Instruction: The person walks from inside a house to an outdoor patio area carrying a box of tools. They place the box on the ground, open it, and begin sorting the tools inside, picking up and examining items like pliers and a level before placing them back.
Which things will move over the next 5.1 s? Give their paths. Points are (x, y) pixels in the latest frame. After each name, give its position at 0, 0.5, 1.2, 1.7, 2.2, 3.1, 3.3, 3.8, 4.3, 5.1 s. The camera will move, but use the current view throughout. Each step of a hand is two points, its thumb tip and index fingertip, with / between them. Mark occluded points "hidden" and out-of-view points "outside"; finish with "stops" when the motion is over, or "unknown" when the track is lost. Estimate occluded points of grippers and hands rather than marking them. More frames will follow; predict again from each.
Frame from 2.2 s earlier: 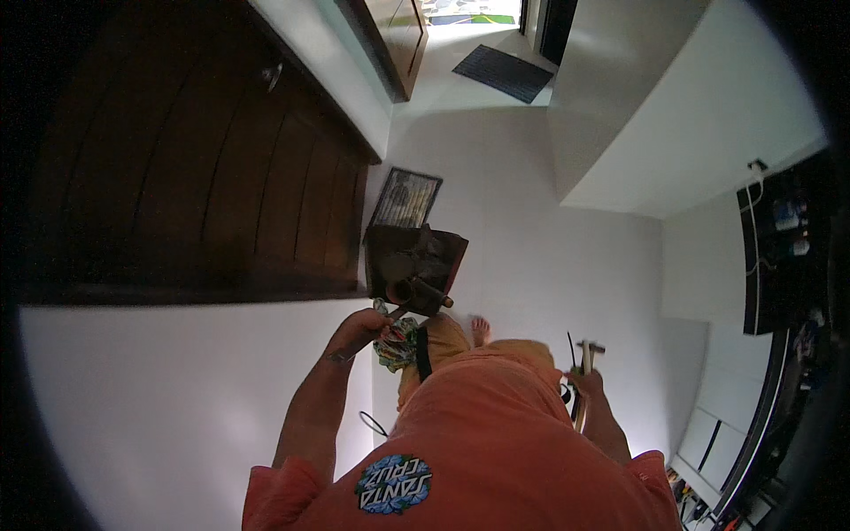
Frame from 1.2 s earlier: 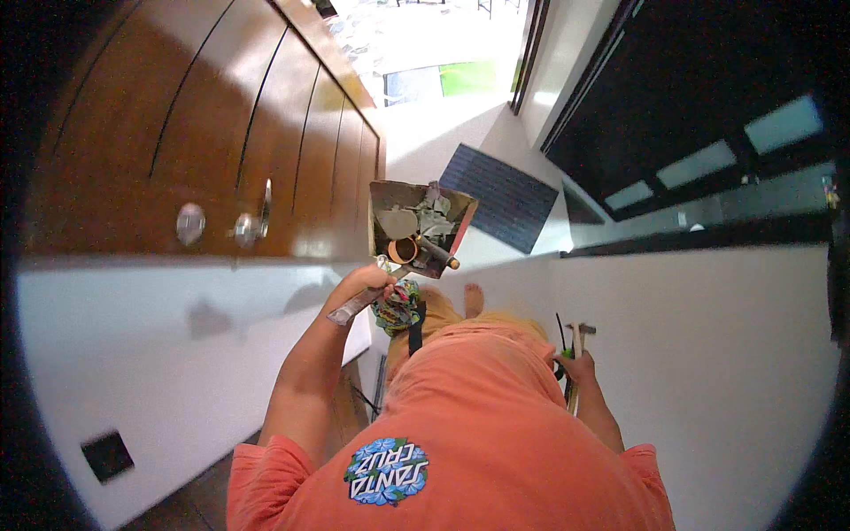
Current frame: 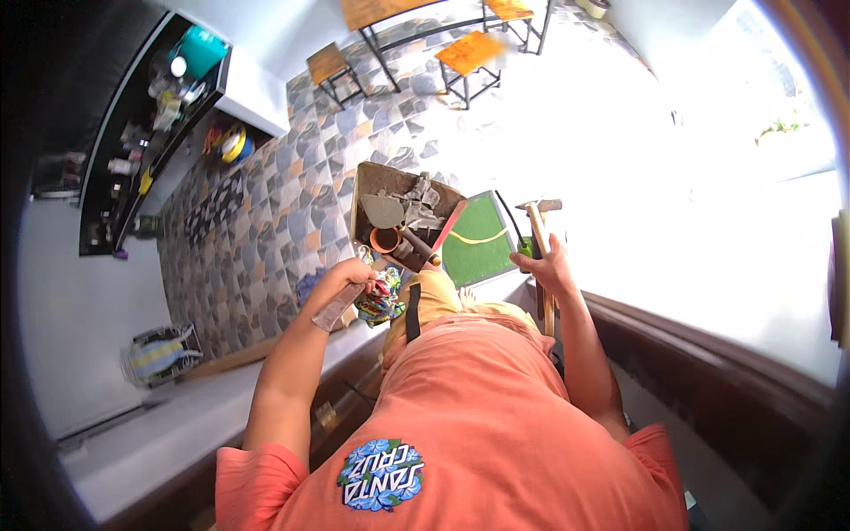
long-handled red dustpan: (405, 216) (498, 114) (649, 32) (715, 43) (751, 69) (736, 56) (734, 51) (736, 57) (743, 61) (776, 97)
multicolored cloth: (380, 295) (442, 155) (624, 28) (695, 31) (735, 54) (728, 46) (727, 45) (732, 51) (736, 56) hidden
hammer and white pipe bundle: (542, 252) (623, 239) (707, 112) (732, 102) (759, 106) (769, 91) (768, 88) (769, 91) (772, 99) (767, 108)
green utility lighter: (525, 246) (618, 222) (705, 106) (730, 98) (758, 103) (766, 89) (765, 87) (766, 89) (770, 96) (771, 108)
masonry trowel: (401, 227) (493, 119) (646, 32) (713, 43) (749, 68) (736, 56) (733, 51) (735, 57) (742, 60) (774, 95)
short orange pipe piece: (385, 239) (479, 122) (639, 29) (708, 38) (745, 62) (733, 52) (731, 48) (732, 52) (739, 56) (772, 90)
left hand: (372, 274)/(368, 284) (451, 126)/(448, 131) (627, 24)/(627, 24) (700, 32)/(699, 32) (738, 56)/(738, 56) (729, 50)/(729, 49) (727, 46)/(727, 45) (730, 47)/(726, 48) (737, 51)/(735, 55) (769, 82)/(768, 86)
right hand: (514, 257)/(544, 242) (612, 221)/(624, 233) (702, 98)/(705, 115) (728, 91)/(731, 107) (755, 98)/(757, 107) (765, 85)/(766, 92) (763, 82)/(765, 90) (765, 85)/(767, 92) (769, 92)/(770, 102) (768, 105)/(766, 112)

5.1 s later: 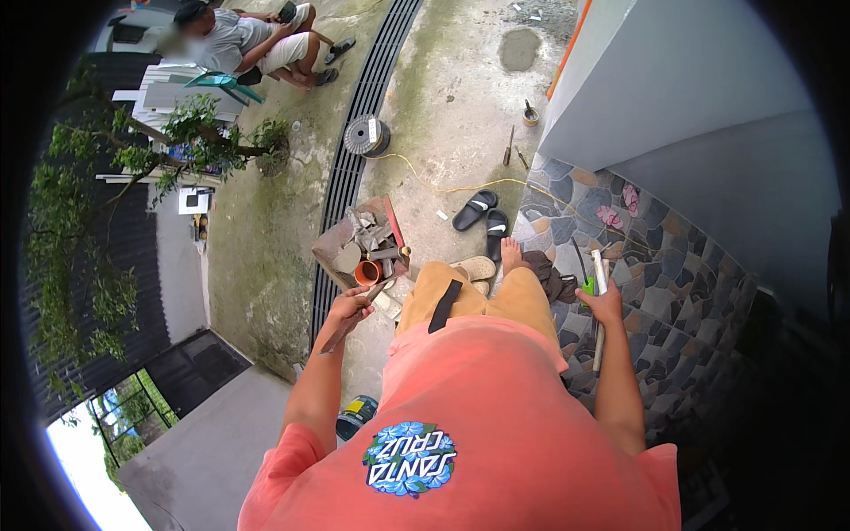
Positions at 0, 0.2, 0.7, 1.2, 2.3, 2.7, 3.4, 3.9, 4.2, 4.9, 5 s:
long-handled red dustpan: (361, 248) (382, 212) (378, 192) (363, 196) (414, 195) (434, 164) (404, 22) outside outside outside outside
hammer and white pipe bundle: (602, 295) (584, 314) (525, 334) (508, 339) (543, 205) (535, 207) (452, 53) outside outside outside outside
green utility lighter: (588, 285) (577, 297) (509, 313) (479, 316) (549, 183) (547, 146) (547, 146) hidden hidden hidden hidden
masonry trowel: (367, 256) (381, 221) (379, 198) (365, 203) (414, 198) (435, 167) (405, 26) outside outside outside outside
short orange pipe piece: (367, 272) (376, 237) (371, 211) (355, 214) (407, 210) (425, 176) (392, 32) outside outside outside outside
left hand: (367, 301)/(367, 287) (369, 261)/(373, 250) (359, 237)/(365, 231) (352, 237)/(357, 234) (397, 238)/(398, 235) (410, 202)/(413, 199) (381, 49)/(388, 48) outside outside outside outside
right hand: (578, 293)/(603, 283) (566, 300)/(589, 302) (503, 315)/(518, 322) (482, 315)/(499, 321) (549, 178)/(553, 195) (528, 178)/(531, 184) (429, 39)/(446, 36) outside outside outside outside

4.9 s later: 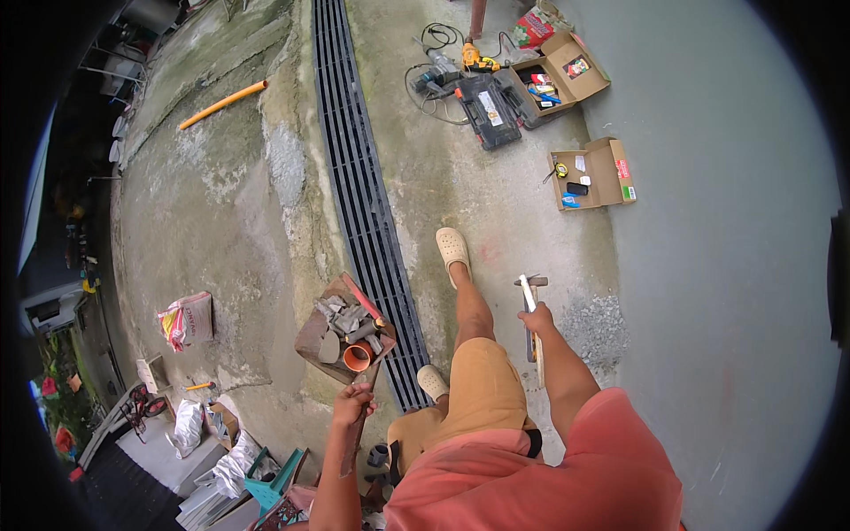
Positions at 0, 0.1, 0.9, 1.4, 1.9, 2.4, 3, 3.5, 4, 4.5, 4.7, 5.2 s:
long-handled red dustpan: (345, 332) (353, 290) (391, 195) (323, 169) (276, 186) (210, 201) (112, 237) (91, 270) (87, 280) (89, 300) (90, 309) (89, 323)
hammer and white pipe bundle: (533, 315) (520, 275) (499, 202) (499, 202) (499, 202) (499, 202) hidden hidden hidden hidden hidden hidden
masonry trowel: (347, 341) (354, 297) (392, 195) (330, 179) (407, 156) (317, 143) hidden hidden hidden hidden hidden hidden
short orange pipe piece: (357, 356) (365, 297) (392, 208) (322, 187) (269, 181) (209, 208) (118, 242) (90, 269) (84, 282) (85, 302) (88, 310) (86, 325)
left hand: (370, 394)/(367, 385) (372, 359)/(369, 352) (397, 239)/(396, 239) (327, 219)/(331, 215) (268, 220)/(270, 222) (210, 221)/(215, 224) (128, 223)/(133, 221) (108, 287)/(113, 284) (116, 324)/(117, 324) (120, 332)/(119, 331) (117, 342)/(115, 341) (105, 363)/(105, 363)
right hand: (520, 315)/(535, 310) (508, 273)/(525, 269) (468, 182)/(475, 179) (354, 187)/(361, 180) (405, 164)/(413, 175) (309, 156)/(321, 155) (100, 255)/(100, 248) (84, 254)/(87, 251) (77, 265)/(78, 264) (75, 286)/(76, 285) (76, 296)/(76, 295) (78, 312)/(79, 312)

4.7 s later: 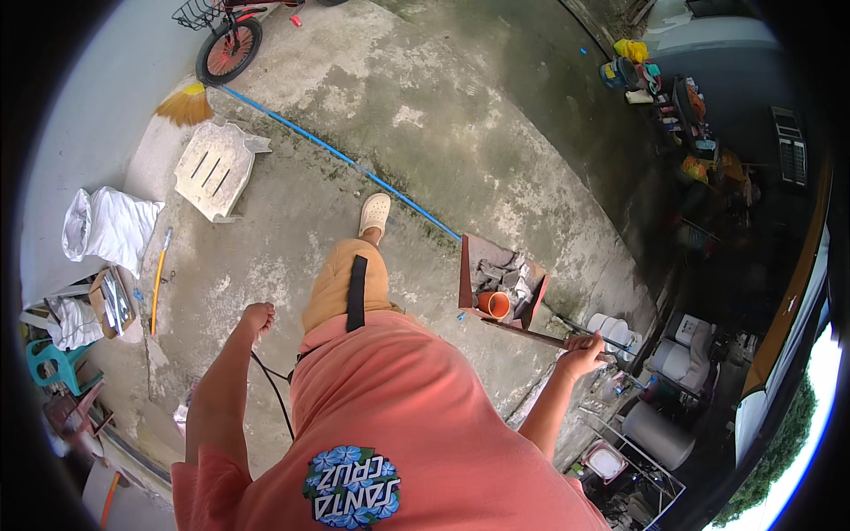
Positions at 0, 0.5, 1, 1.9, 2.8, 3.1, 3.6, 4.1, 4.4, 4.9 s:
long-handled red dustpan: (501, 284) (576, 106) (584, 10) outside outside hidden outside outside outside outside
short orange pipe piece: (494, 304) (585, 90) (589, 2) outside outside outside hidden hidden hidden hidden
left hand: (272, 304)/(271, 314) (412, 13)/(412, 11) (418, 1)/(417, 1) outside unknown
right hand: (601, 333)/(588, 349) (651, 129)/(646, 135) (633, 28)/(632, 30) outside outside unknown

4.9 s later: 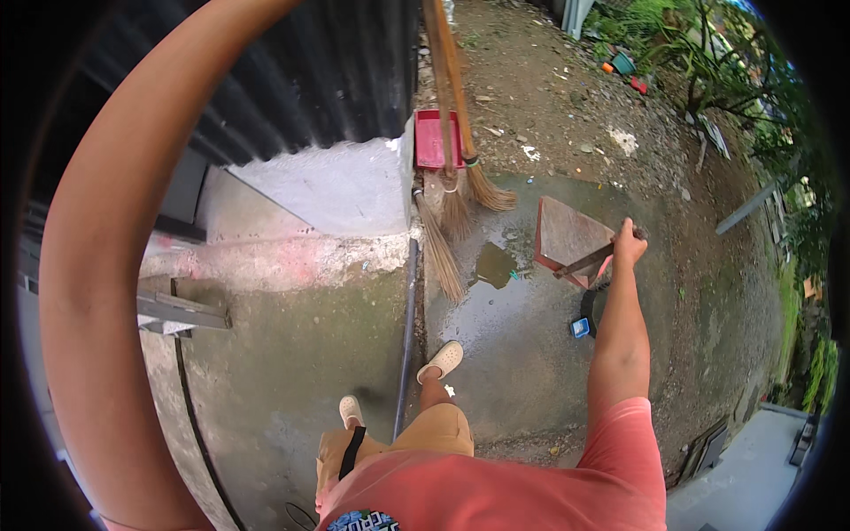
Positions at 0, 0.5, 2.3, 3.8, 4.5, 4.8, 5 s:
long-handled red dustpan: (574, 242) hidden (150, 381) (96, 378) (90, 371) (81, 354) (77, 345)
left hand: outside (244, 451)/(244, 447) (153, 483)/(154, 482) (86, 432)/(92, 435) (83, 419)/(84, 418) (78, 408)/(78, 407) (66, 392)/(67, 392)
right hand: (627, 218)/(619, 231) (457, 387)/(474, 397) (106, 402)/(108, 399) (70, 383)/(71, 385) (68, 373)/(68, 374) (61, 360)/(63, 361) (58, 351)/(60, 352)

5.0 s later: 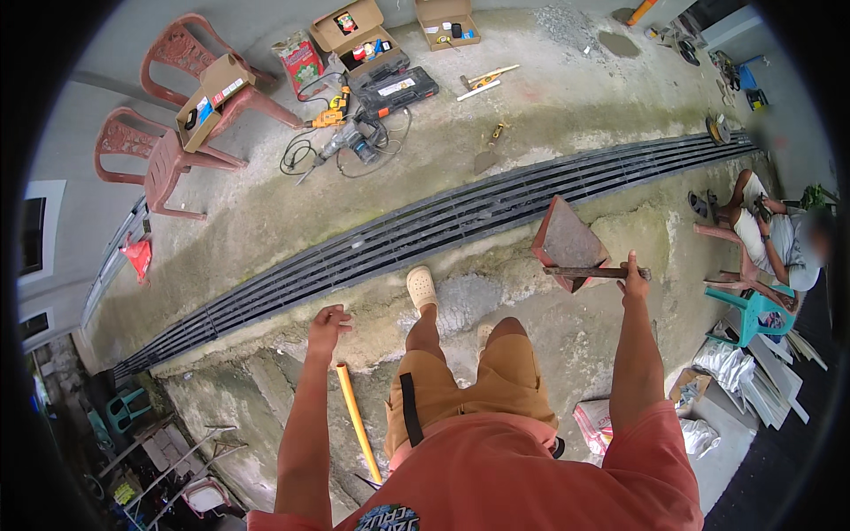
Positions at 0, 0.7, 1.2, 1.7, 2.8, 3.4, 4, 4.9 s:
long-handled red dustpan: (568, 246) (567, 137) (568, 139) (568, 139) (568, 139) (568, 139) (568, 139) hidden
left hand: (340, 314)/(344, 312) (406, 269)/(394, 306) (373, 270)/(399, 290) (296, 227)/(314, 244) (447, 96)/(443, 109) (650, 94)/(637, 94) (718, 83)/(710, 82) (740, 42)/(735, 40)
right hand: (632, 251)/(622, 265) (591, 122)/(589, 140) (572, 185)/(578, 193) (518, 194)/(523, 198) (620, 226)/(616, 229) (715, 205)/(710, 209) (736, 200)/(732, 201) (764, 97)/(763, 98)

